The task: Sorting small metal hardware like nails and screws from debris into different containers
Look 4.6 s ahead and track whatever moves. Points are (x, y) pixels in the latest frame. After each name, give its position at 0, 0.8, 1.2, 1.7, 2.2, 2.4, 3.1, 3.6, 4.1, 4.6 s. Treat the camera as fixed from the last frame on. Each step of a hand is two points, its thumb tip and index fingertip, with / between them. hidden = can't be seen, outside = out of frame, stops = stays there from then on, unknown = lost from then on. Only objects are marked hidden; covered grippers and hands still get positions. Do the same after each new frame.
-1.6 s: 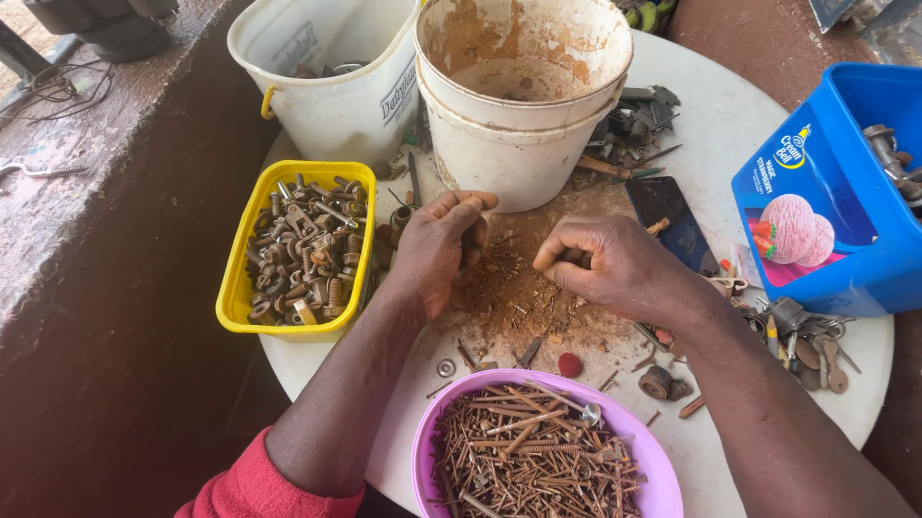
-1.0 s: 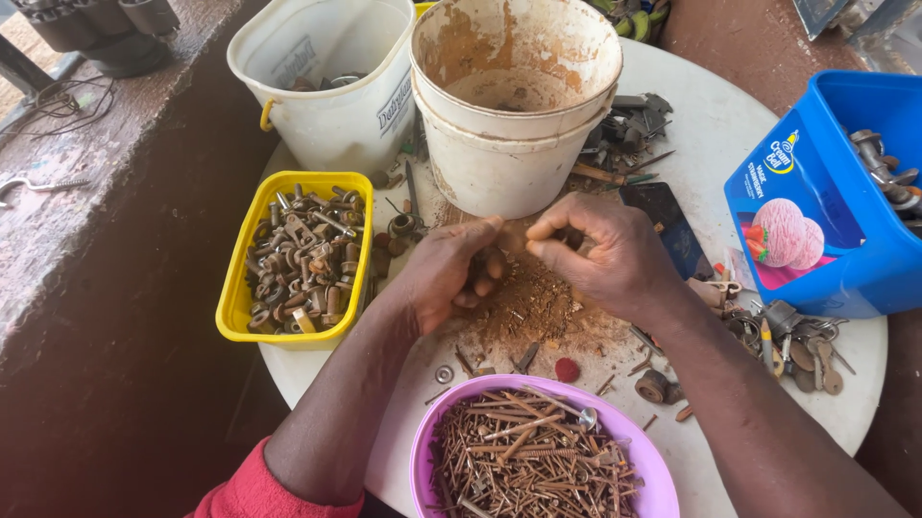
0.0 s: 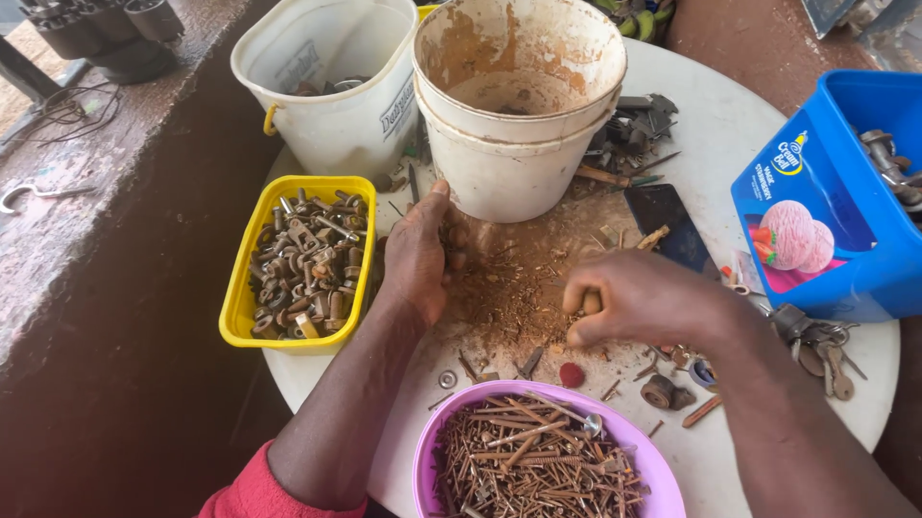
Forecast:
handful of small rusty nails: (448, 239) (448, 240) (451, 244) (482, 269) (468, 252) (465, 253) (481, 270) (482, 268) (479, 264) (463, 250)
left hand: (441, 184)/(455, 219) (443, 186)/(457, 220) (447, 188)/(458, 218) (497, 221)/(502, 247) (479, 216)/(487, 231) (475, 223)/(489, 223) (496, 226)/(507, 247) (502, 229)/(510, 247) (493, 224)/(504, 245) (470, 209)/(485, 230)
right hand: (573, 332)/(572, 320) (554, 290)/(552, 303) (531, 305)/(534, 321) (545, 254)/(539, 254) (566, 230)/(561, 233) (556, 266)/(558, 279) (549, 239)/(556, 245) (556, 259)/(553, 274) (545, 273)/(542, 281) (569, 250)/(558, 241)

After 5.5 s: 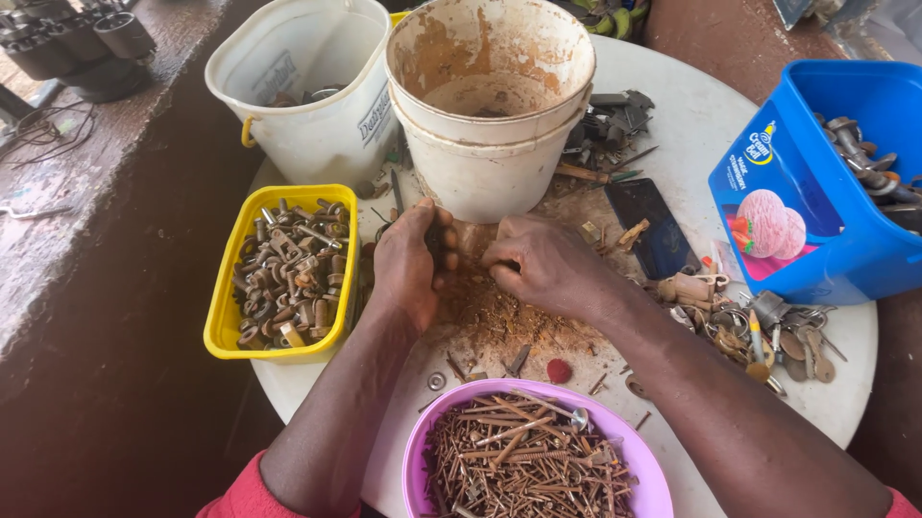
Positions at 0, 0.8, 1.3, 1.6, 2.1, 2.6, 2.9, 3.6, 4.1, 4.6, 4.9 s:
pile of rusty nails: (526, 462) (526, 462) (526, 462) (526, 462) (526, 462) (526, 462) (526, 462) (526, 462) (526, 462) (543, 513) (535, 509)
handful of small rusty nails: (436, 245) (460, 266) (428, 236) (433, 243) (467, 267) (466, 268) (469, 254) hidden hidden hidden hidden
left hand: (430, 203)/(448, 220) (470, 218)/(477, 240) (413, 190)/(430, 211) (429, 196)/(438, 209) (480, 227)/(493, 232) (471, 222)/(490, 240) (487, 190)/(494, 225) (589, 83)/(561, 92) (447, 394)/(421, 380) (445, 435)/(451, 438) (437, 428)/(452, 428)
right hand: (491, 263)/(485, 268) (479, 241)/(486, 238) (454, 281)/(458, 279) (462, 274)/(467, 269) (504, 247)/(502, 244) (513, 213)/(511, 208) (587, 164)/(578, 154) (643, 136)/(630, 127) (691, 217)/(681, 201) (690, 486)/(632, 448) (528, 344)/(514, 337)

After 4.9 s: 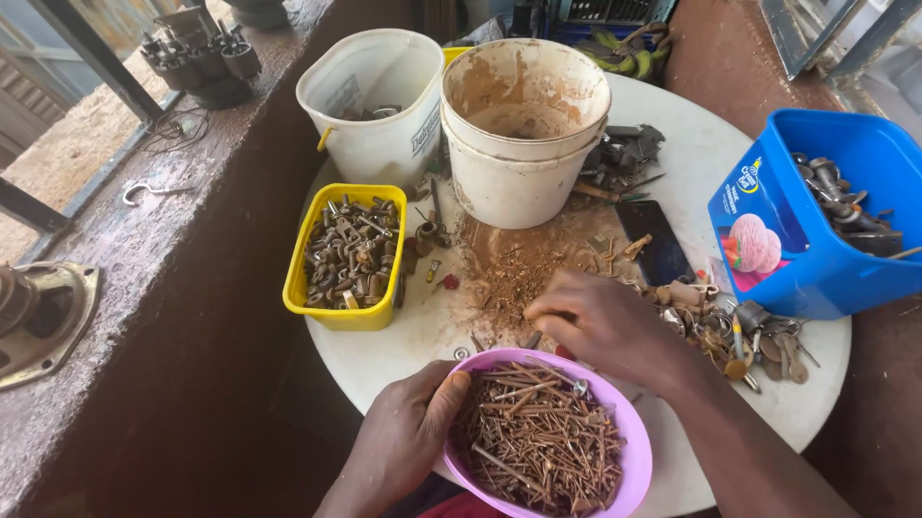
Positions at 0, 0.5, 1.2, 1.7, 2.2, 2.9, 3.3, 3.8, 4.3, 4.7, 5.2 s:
purple plastic bowl: (545, 435) (543, 427) (541, 422) (566, 423) (665, 329) (699, 44) (556, 68) (577, 6) (704, 59) (718, 103) (677, 235)
pile of rusty nails: (537, 436) (518, 415) (531, 409) (553, 416) (663, 328) (697, 0) (613, 59) (545, 108) stops
left hand: (465, 374)/(474, 382) (459, 370)/(472, 381) (458, 380)/(461, 381) (464, 357)/(478, 377) (526, 267)/(547, 294) (493, 121)/(482, 68) (485, 150)/(468, 82) (481, 142)/(490, 87) (529, 143)/(530, 153) (537, 95)/(559, 90) (495, 103)/(520, 67)
right hand: (539, 320)/(528, 317) (522, 302)/(525, 312) (561, 116)/(565, 116) (664, 399)/(639, 395) unknown

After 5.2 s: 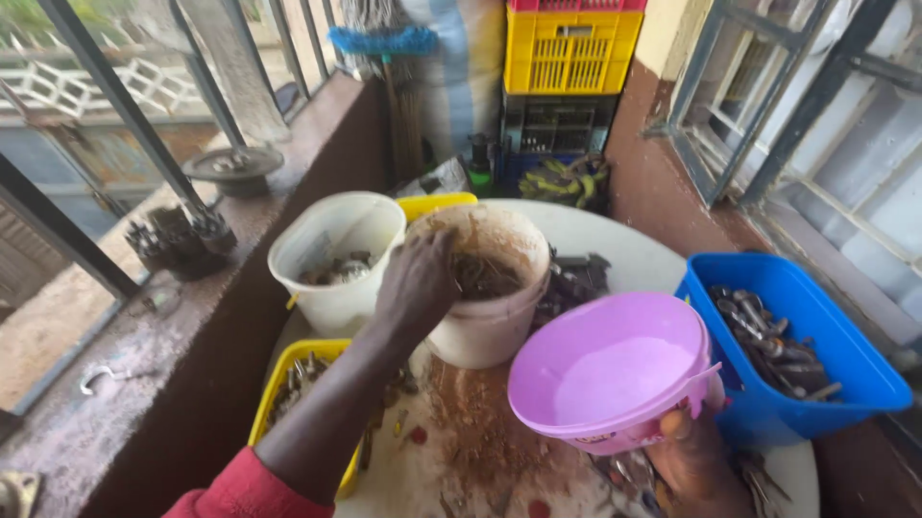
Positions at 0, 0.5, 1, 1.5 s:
purple plastic bowl: (614, 371) (518, 438) (481, 504) outside
left hand: (438, 262)/(458, 230) (443, 433)/(450, 403) (391, 499)/(397, 461) (425, 509)/(414, 475)
right hand: (674, 420)/(642, 327) (587, 500)/(574, 407) (583, 459)/(561, 433) (576, 355)/(614, 340)

